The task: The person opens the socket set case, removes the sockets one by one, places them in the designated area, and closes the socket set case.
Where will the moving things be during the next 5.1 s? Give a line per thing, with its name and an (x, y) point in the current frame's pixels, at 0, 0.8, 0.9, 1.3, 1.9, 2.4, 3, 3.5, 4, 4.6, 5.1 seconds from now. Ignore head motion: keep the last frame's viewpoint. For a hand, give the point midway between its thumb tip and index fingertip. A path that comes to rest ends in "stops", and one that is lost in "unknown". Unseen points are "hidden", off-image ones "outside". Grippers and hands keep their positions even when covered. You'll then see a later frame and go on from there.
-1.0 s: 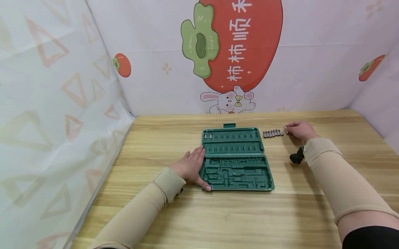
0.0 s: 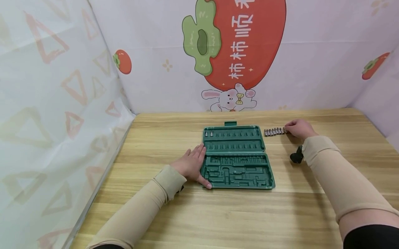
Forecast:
small metal socket: (212, 133) (212, 133) (212, 133) (212, 133) (212, 133) (212, 134) (212, 132) (225, 128) (234, 126) (250, 123) (267, 120)

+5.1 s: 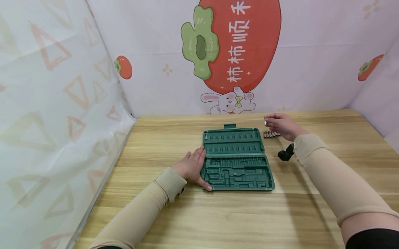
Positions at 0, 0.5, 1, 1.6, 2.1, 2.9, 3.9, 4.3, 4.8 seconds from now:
small metal socket: (266, 122) (280, 122) (288, 128) (287, 131) stops
right hand: (266, 119) (280, 117) (288, 125) (288, 128) (288, 129) (283, 120) (208, 131) (207, 132) (203, 135)

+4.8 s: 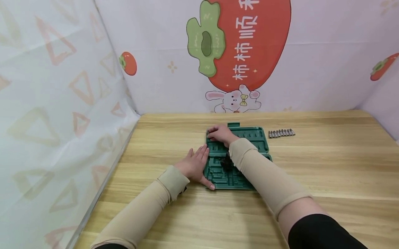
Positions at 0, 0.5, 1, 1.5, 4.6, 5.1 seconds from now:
small metal socket: (208, 134) (211, 132) (223, 128) (241, 125) (296, 131) (296, 131)
right hand: (207, 133) (211, 127) (224, 124) (241, 120) (282, 146) (271, 166)

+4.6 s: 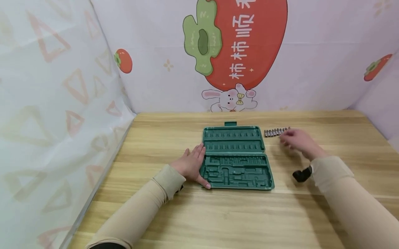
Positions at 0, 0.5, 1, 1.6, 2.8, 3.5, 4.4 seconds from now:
green socket set case: (236, 156) (236, 156) (232, 153) (228, 142) (228, 149) (228, 145) (229, 142)
right hand: (277, 144) (267, 164) (263, 161) (257, 151) (255, 137) (231, 153) (231, 150)

